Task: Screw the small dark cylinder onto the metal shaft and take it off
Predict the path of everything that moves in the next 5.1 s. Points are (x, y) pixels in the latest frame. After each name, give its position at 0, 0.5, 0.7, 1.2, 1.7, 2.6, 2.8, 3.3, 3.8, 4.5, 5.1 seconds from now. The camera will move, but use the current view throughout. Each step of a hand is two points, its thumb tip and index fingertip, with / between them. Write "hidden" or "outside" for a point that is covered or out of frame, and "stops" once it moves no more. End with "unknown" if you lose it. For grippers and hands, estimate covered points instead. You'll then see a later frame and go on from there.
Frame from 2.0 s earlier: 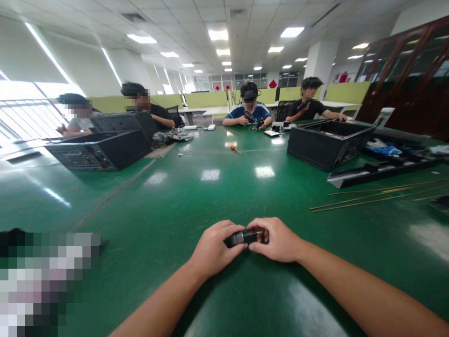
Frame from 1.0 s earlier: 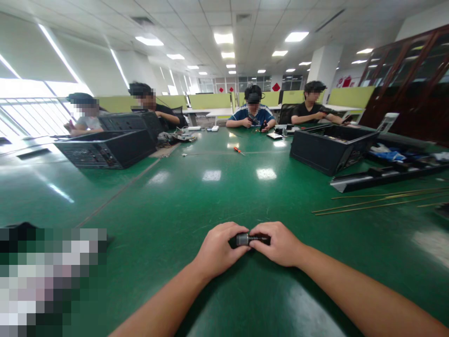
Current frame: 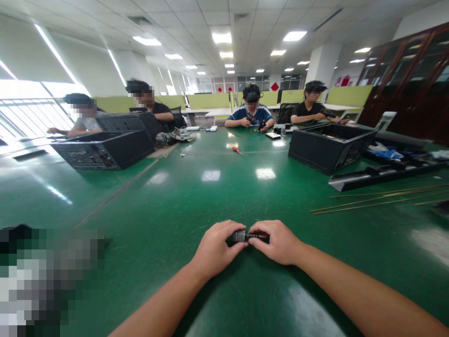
metal shaft with round base: (241, 236) (239, 235) (240, 235) (239, 233) (238, 232) (236, 229) (236, 228) (235, 227) (235, 228) (226, 220) (133, 227)
small dark ribbed cylinder: (258, 236) (259, 235) (260, 235) (261, 233) (262, 233) (264, 229) (265, 228) (265, 227) (266, 227) (270, 222) (267, 230)
left hand: (244, 244)/(246, 232) (243, 241)/(245, 230) (243, 241)/(245, 230) (242, 241)/(244, 229) (242, 239)/(243, 227) (240, 236)/(239, 223) (239, 236)/(238, 223) (239, 234)/(238, 222) (238, 235)/(239, 222) (230, 224)/(227, 217) (148, 228)/(137, 232)
right hand: (252, 242)/(249, 239) (252, 240)/(251, 239) (253, 240)/(251, 239) (253, 240)/(251, 238) (254, 237)/(253, 236) (256, 234)/(254, 232) (257, 233)/(255, 232) (257, 232)/(256, 231) (258, 232)/(256, 230) (265, 229)/(263, 228) (263, 236)/(260, 233)

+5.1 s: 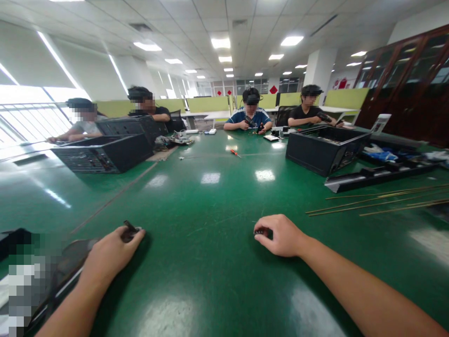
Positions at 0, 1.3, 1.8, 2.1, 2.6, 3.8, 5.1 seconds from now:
metal shaft with round base: (131, 231) (136, 235) (138, 235) (139, 230) (232, 238) stops
small dark ribbed cylinder: (262, 232) (120, 222) (126, 228) (133, 226) (241, 233) (252, 242) (250, 242)
left hand: (146, 232)/(135, 236) (126, 218)/(119, 215) (136, 226)/(125, 222) (153, 232)/(144, 229) (238, 240)/(244, 224) (236, 248)/(240, 225) (235, 246)/(240, 225)
right hand: (258, 238)/(255, 236) (242, 272)/(238, 263) (242, 272)/(238, 262) (242, 274)/(238, 264) (258, 214)/(254, 219) (246, 248)/(243, 244) (244, 253)/(240, 242)

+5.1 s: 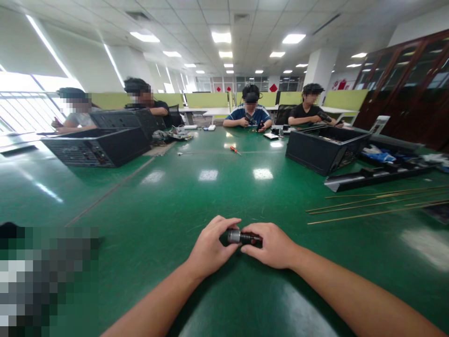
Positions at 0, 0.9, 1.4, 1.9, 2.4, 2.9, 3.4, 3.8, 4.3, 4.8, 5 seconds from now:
small dark ribbed cylinder: (250, 239) (250, 238) (250, 238) (252, 237) (253, 236) (254, 236) (254, 235) (256, 234) (256, 232) stops
left hand: (235, 242)/(241, 222) (235, 242)/(241, 222) (235, 242)/(241, 222) (235, 241)/(240, 225) (238, 240)/(238, 231) (238, 240)/(238, 230) (237, 240)/(237, 230) (238, 240)/(237, 230) (237, 239)/(236, 229) (234, 237)/(234, 227) (233, 236)/(233, 226)
right hand: (244, 250)/(240, 239) (244, 247)/(241, 241) (244, 248)/(241, 239) (244, 243)/(242, 240) (246, 240)/(243, 240) (247, 240)/(242, 238) (247, 241)/(243, 238) (248, 240)/(244, 238) (249, 238)/(245, 236) stops

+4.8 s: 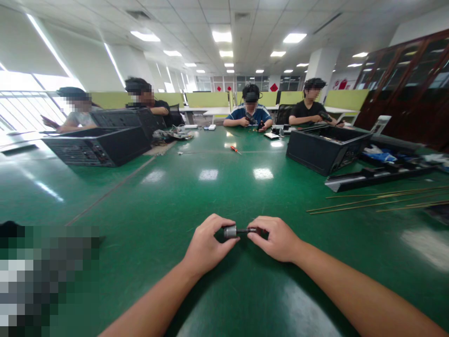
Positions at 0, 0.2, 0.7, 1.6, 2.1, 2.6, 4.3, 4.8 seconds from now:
metal shaft with round base: (231, 231) (230, 230) (229, 228) (200, 206) (168, 224) (115, 253) (115, 253) (124, 244)
small dark ribbed cylinder: (257, 230) (258, 230) (259, 228) (258, 227) (255, 232) (242, 242) hidden hidden
left hand: (235, 237)/(234, 226) (234, 236)/(234, 225) (233, 234)/(231, 223) (204, 207)/(202, 205) unknown
right hand: (251, 236)/(248, 234) (251, 235)/(248, 233) (252, 233)/(249, 232) (253, 232)/(250, 231) (249, 237)/(246, 234) (243, 244)/(235, 250) (246, 249)/(237, 254) (246, 253)/(236, 254)

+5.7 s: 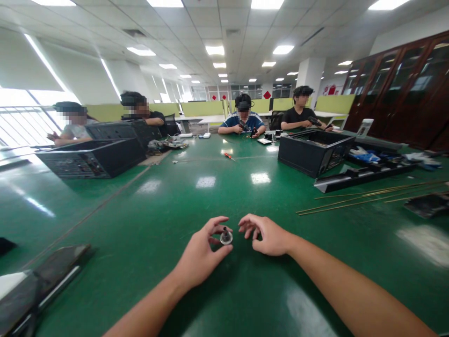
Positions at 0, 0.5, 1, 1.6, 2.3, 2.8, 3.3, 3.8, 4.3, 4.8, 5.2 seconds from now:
metal shaft with round base: (226, 239) (220, 242) (222, 247) (221, 250) (220, 251) (220, 250) (221, 246) (219, 245) (219, 243) stops
small dark ribbed cylinder: (226, 231) (234, 241) (242, 245) (242, 248) (244, 247) (244, 246) (246, 243) (247, 241) (248, 239) stops
left hand: (228, 244)/(227, 221) (223, 250)/(230, 232) (227, 257)/(229, 232) (227, 259)/(230, 235) (227, 260)/(229, 235) (226, 259)/(229, 235) (227, 254)/(229, 240) (225, 252)/(228, 240) (224, 249)/(227, 237) stops
right hand: (253, 246)/(239, 228) (238, 257)/(236, 237) (239, 255)/(235, 248) (237, 256)/(235, 252) (238, 255)/(237, 252) (239, 253)/(238, 251) (240, 250)/(239, 248) (241, 248)/(240, 246) (242, 247)/(242, 245) stops

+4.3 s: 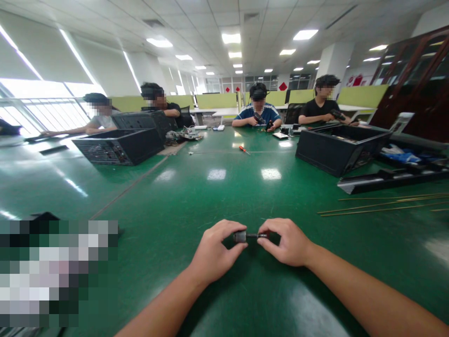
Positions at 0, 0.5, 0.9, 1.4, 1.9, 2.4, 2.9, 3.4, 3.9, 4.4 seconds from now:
metal shaft with round base: (241, 237) (241, 237) (240, 235) (240, 235) (230, 222) (140, 211) (133, 231) (140, 232) stops
small dark ribbed cylinder: (267, 235) (268, 235) (270, 233) (272, 233) (276, 223) (268, 232) (267, 234) (252, 242) (243, 236) (130, 214)
left hand: (243, 243)/(246, 231) (243, 243)/(246, 231) (242, 242)/(245, 230) (241, 241)/(244, 229) (234, 229)/(232, 217) (154, 209)/(144, 209) (147, 225)/(134, 218) (243, 249)/(246, 230) (241, 236)/(242, 229) (138, 211)/(133, 208)
right hand: (261, 242)/(261, 240) (262, 241)/(261, 239) (263, 240)/(263, 238) (265, 239)/(265, 238) (269, 228)/(271, 230) (262, 239)/(263, 237) (262, 240)/(262, 238) (253, 238)/(249, 249) (256, 235)/(247, 253) (252, 230)/(241, 244)

